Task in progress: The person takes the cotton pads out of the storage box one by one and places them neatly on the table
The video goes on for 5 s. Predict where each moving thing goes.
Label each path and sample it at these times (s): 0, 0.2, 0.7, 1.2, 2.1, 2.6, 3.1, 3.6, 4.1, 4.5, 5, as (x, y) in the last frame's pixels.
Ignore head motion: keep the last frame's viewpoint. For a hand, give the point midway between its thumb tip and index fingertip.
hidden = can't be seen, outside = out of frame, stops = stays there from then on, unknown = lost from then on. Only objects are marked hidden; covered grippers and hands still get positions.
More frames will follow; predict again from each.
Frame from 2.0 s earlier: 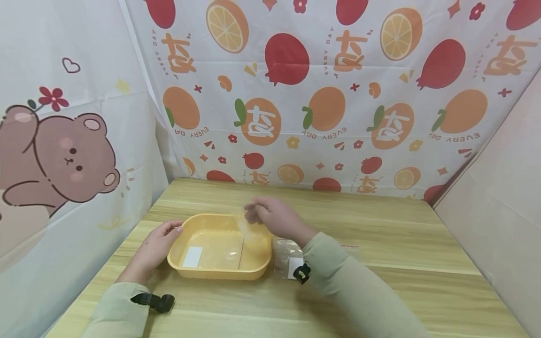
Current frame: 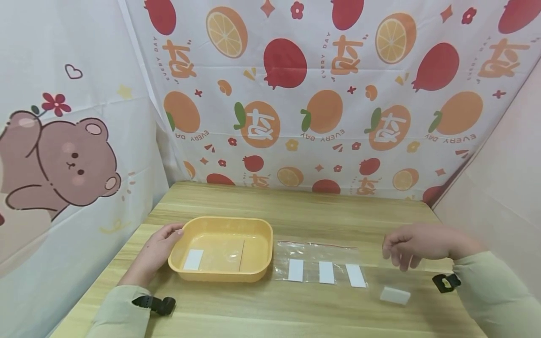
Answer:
cotton pad in clear zip bag: (396, 278) (398, 287) (391, 280) (388, 278) stops
right hand: (377, 255) (374, 256) (360, 253) (356, 251) (351, 253) (334, 242) (301, 248) (261, 241) (222, 242) (216, 241) (215, 240)

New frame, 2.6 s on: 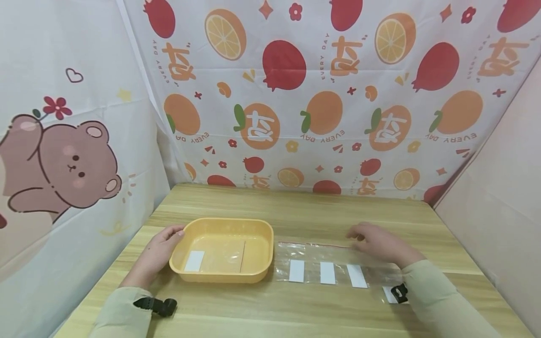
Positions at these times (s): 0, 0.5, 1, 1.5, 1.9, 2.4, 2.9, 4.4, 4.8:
right hand: (335, 243) (302, 249) (261, 242) (223, 243) (217, 242) (215, 241) (213, 242) (223, 257) (220, 236)

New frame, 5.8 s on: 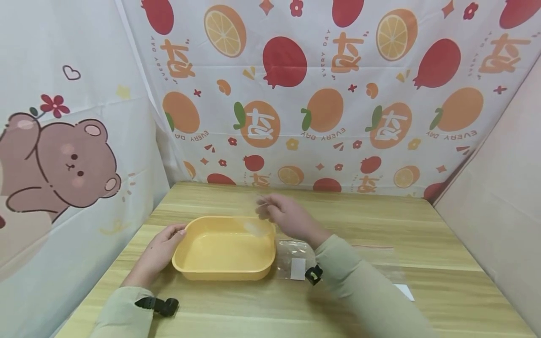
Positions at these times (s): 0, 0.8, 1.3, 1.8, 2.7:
cotton pad in clear zip bag: (260, 220) (337, 211) (403, 258) (437, 284) (429, 274)
right hand: (247, 206) (329, 192) (387, 234) (421, 264) (397, 248)

